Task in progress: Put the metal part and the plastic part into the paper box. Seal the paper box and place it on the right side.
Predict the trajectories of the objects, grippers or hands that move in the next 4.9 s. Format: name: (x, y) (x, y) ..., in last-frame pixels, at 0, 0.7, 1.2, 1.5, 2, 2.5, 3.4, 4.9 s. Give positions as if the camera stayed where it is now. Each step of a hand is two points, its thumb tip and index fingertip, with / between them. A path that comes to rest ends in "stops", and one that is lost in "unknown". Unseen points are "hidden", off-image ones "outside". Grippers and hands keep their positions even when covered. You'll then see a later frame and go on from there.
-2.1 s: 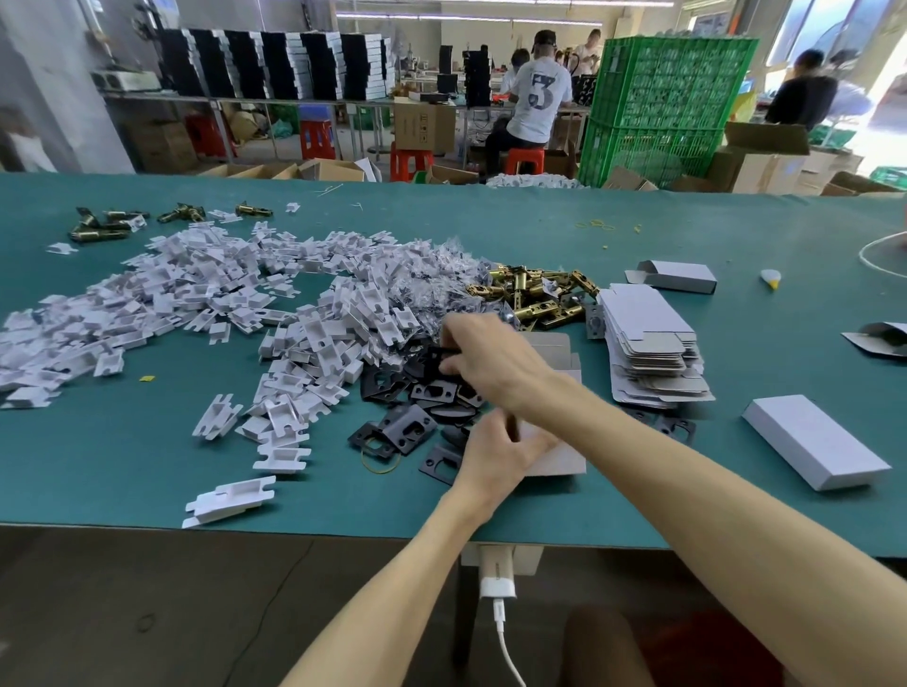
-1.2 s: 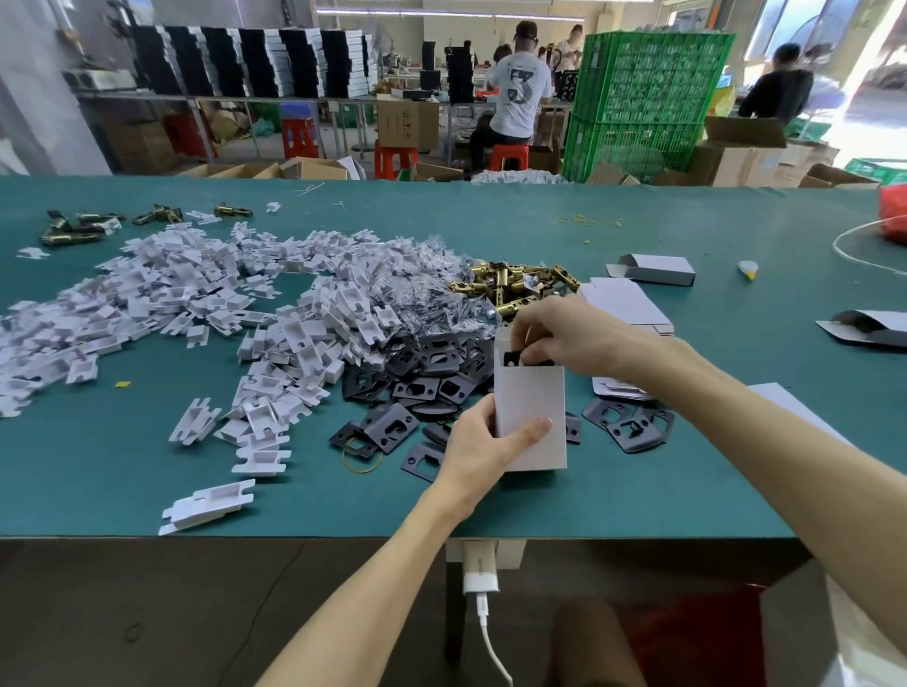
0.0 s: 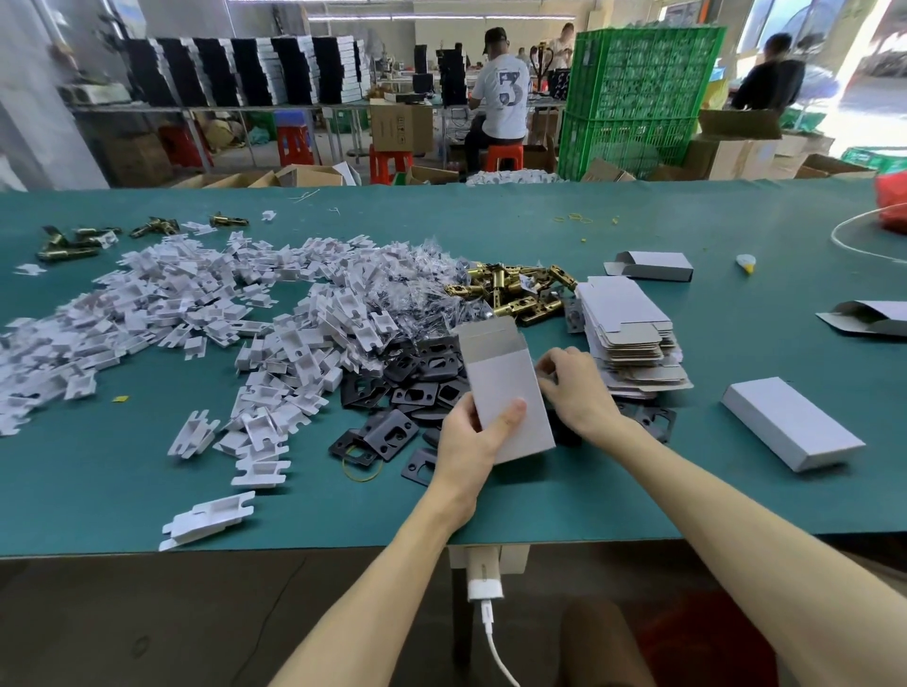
white paper box: (506, 397) (531, 410) (529, 411) (530, 410) (530, 410) (537, 420) (553, 439) (557, 447)
small bag of screws: (546, 371) (526, 333) hidden hidden hidden hidden hidden hidden
left hand: (522, 402)/(507, 390) (548, 425)/(524, 400) (548, 419)/(526, 397) (548, 420)/(526, 396) (546, 416)/(525, 391) (543, 417)/(530, 395) (504, 380)/(523, 384) (537, 382)/(543, 370)
right hand: (537, 378)/(541, 371) (530, 334)/(532, 319) (523, 365)/(523, 362) (529, 366)/(521, 367) (527, 375)/(521, 374) (538, 381)/(555, 346) (553, 421)/(556, 384) (556, 422)/(568, 382)

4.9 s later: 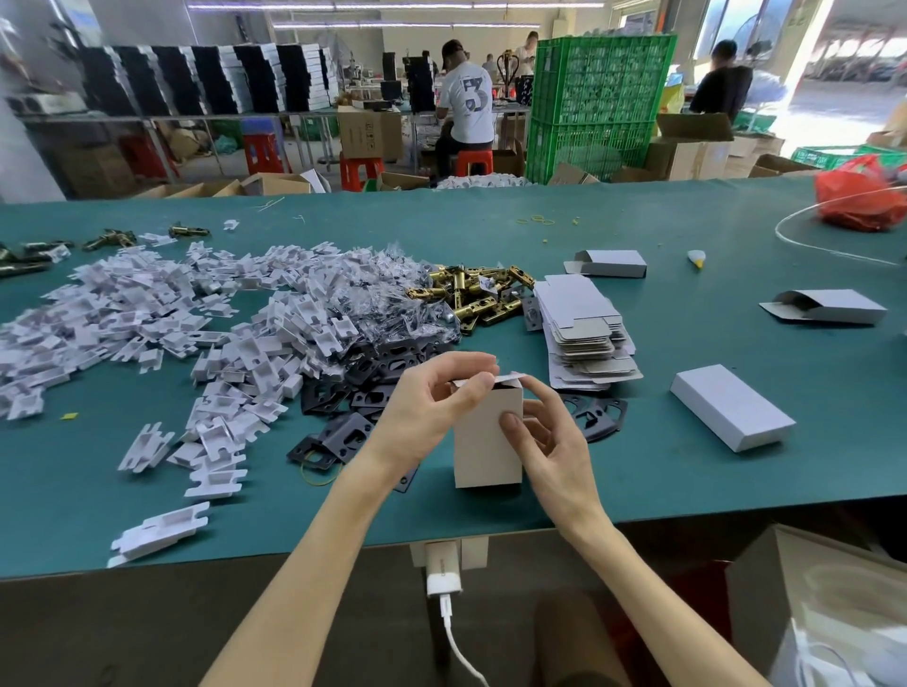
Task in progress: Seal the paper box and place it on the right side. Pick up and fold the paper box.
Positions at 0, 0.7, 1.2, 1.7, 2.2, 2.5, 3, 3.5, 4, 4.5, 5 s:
white paper box: (488, 435) (491, 435) (491, 438) (490, 442) (566, 399) (726, 375) (732, 382) stops
white paper box: (574, 302) (574, 302) (574, 302) (574, 302) (574, 302) (574, 302) (574, 302) (577, 305) (462, 390) (445, 395) (455, 390)
left hand: (484, 377)/(492, 365) (482, 382)/(504, 370) (482, 399)/(502, 368) (478, 405)/(503, 374) (503, 370)/(511, 358) (495, 412)/(514, 414) (485, 417)/(505, 418) (480, 421)/(501, 422) (430, 377)/(480, 386) (448, 392)/(462, 387) (485, 392)/(488, 385)
right hand: (504, 415)/(516, 376) (504, 418)/(514, 370) (504, 417)/(512, 370) (492, 420)/(494, 385) (526, 427)/(580, 360) (688, 393)/(743, 343) (640, 368)/(660, 323) (560, 331)/(587, 344) (502, 435)/(485, 417) (497, 433)/(515, 385) (504, 420)/(503, 410)

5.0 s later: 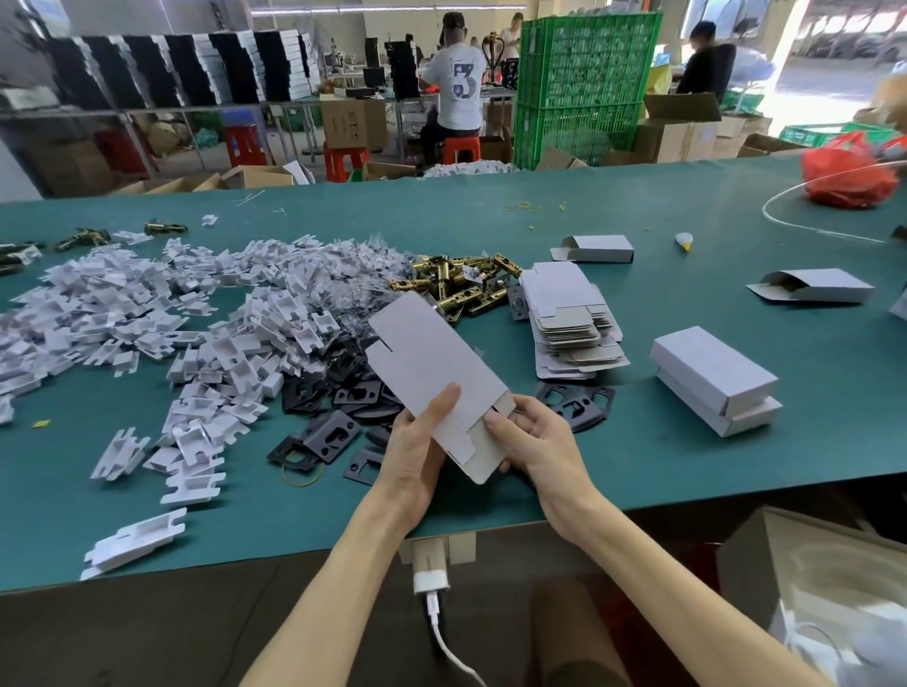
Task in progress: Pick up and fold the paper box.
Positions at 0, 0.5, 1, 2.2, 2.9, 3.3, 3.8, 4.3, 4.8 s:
white paper box: (438, 384) (441, 398) (425, 395) (463, 415) (476, 447) (476, 443) (472, 455) (479, 475) (481, 481)
left hand: (466, 386)/(471, 378) (452, 386)/(475, 368) (415, 390)/(455, 378) (458, 397)/(462, 388) (460, 412)/(469, 429) (462, 398)/(464, 378) (461, 400)/(460, 373) (458, 407)/(465, 412) (457, 410)/(475, 395)
right hand: (487, 414)/(486, 403) (491, 414)/(486, 415) (488, 422)/(469, 408) (491, 405)/(482, 388) (509, 402)/(500, 418) (508, 397)/(511, 376) (502, 410)/(495, 377) (503, 413)/(488, 413) (499, 411)/(488, 410)

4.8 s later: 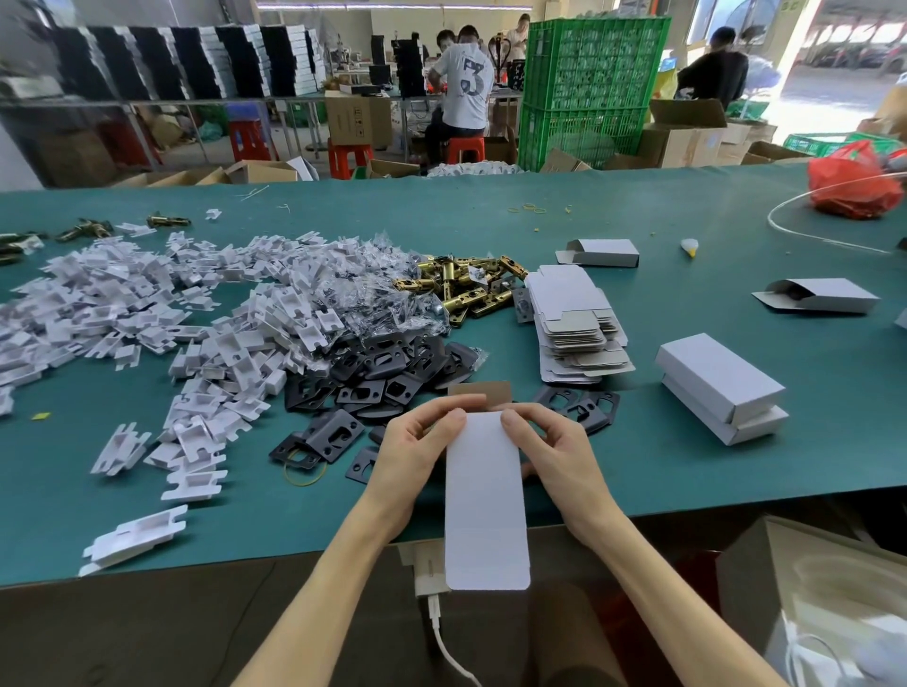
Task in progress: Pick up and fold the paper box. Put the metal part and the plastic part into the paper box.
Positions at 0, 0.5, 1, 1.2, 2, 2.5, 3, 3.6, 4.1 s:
white paper box: (486, 484) (470, 441) (495, 427) (498, 427) (499, 424) (500, 423) (498, 422) (445, 390) (415, 383)
left hand: (463, 412)/(481, 398) (419, 396)/(426, 387) (422, 390)/(428, 396) (428, 392)/(438, 381) (419, 392)/(441, 381) (439, 402)/(437, 374) (431, 394)/(472, 427) (442, 397)/(442, 386) (401, 382)/(412, 383)
right hand: (505, 414)/(494, 414) (477, 440)/(479, 400) (516, 415)/(521, 395) (520, 412)/(526, 400) (525, 411)/(518, 411) (532, 396)/(513, 415) (482, 451)/(483, 407) (479, 432)/(487, 401) (489, 354)/(486, 323)

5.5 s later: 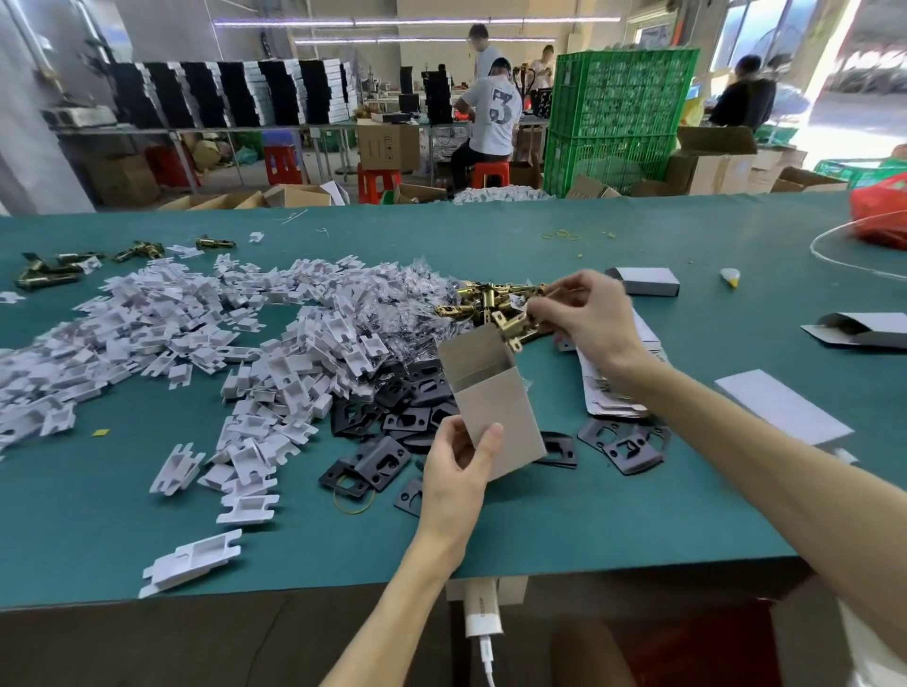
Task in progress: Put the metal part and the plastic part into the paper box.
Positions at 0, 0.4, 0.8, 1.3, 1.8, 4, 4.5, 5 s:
white paper box: (495, 408) (512, 426) (511, 425) (521, 444) (522, 437) hidden hidden (493, 438)
brass door latch: (519, 326) (509, 376) (522, 374) hidden hidden hidden hidden hidden
white plastic part: hidden hidden hidden hidden hidden hidden (305, 388) (391, 337)
left hand: (499, 426)/(490, 423) (512, 438)/(501, 424) (510, 439)/(502, 425) (523, 443)/(514, 425) (526, 456)/(513, 430) unknown
right hand: (530, 304)/(547, 298) (512, 356)/(516, 338) (513, 369)/(510, 348) (515, 379)/(498, 403) (533, 326)/(517, 323) (297, 402)/(295, 372) (308, 409)/(305, 392) (393, 311)/(393, 319)

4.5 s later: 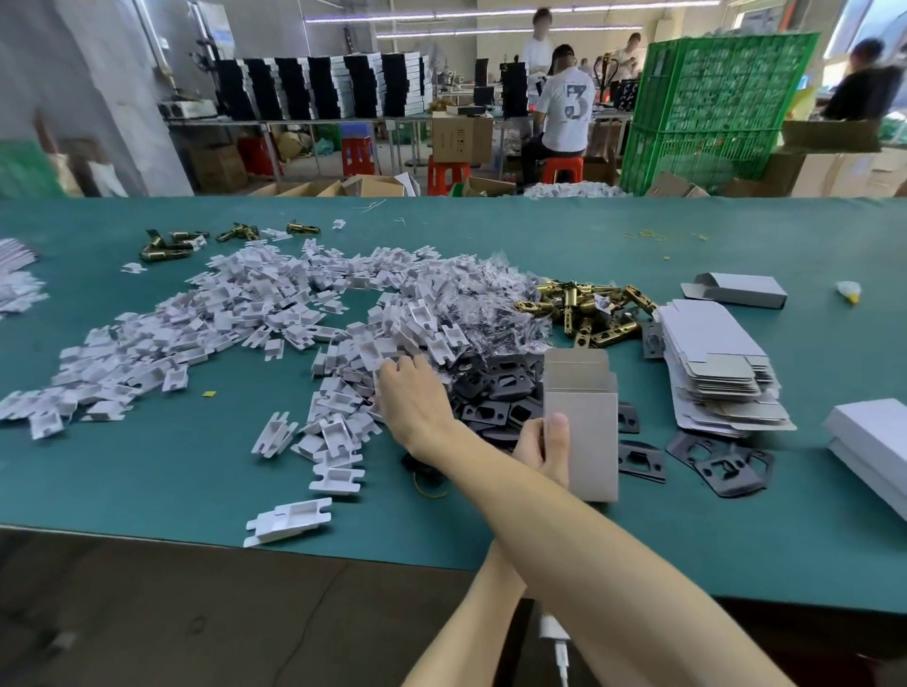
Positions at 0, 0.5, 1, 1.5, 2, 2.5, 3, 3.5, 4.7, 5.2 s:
white paper box: hidden (584, 441) (584, 436) (586, 437) (560, 424) (570, 428) (582, 435) (585, 442) (590, 449) (590, 448)
white plastic part: (390, 371) (484, 329) hidden hidden hidden hidden hidden hidden hidden hidden
small bag of screws: hidden hidden hidden hidden hidden (545, 335) (600, 338) (577, 344) hidden hidden
right hand: (392, 392)/(389, 375) (489, 303)/(487, 310) (583, 370)/(584, 371) (569, 339)/(577, 348) (524, 360)/(515, 347) (548, 334)/(546, 333) (601, 336)/(599, 319) (590, 344)/(583, 328) (608, 400)/(599, 400) (598, 418)/(578, 385)

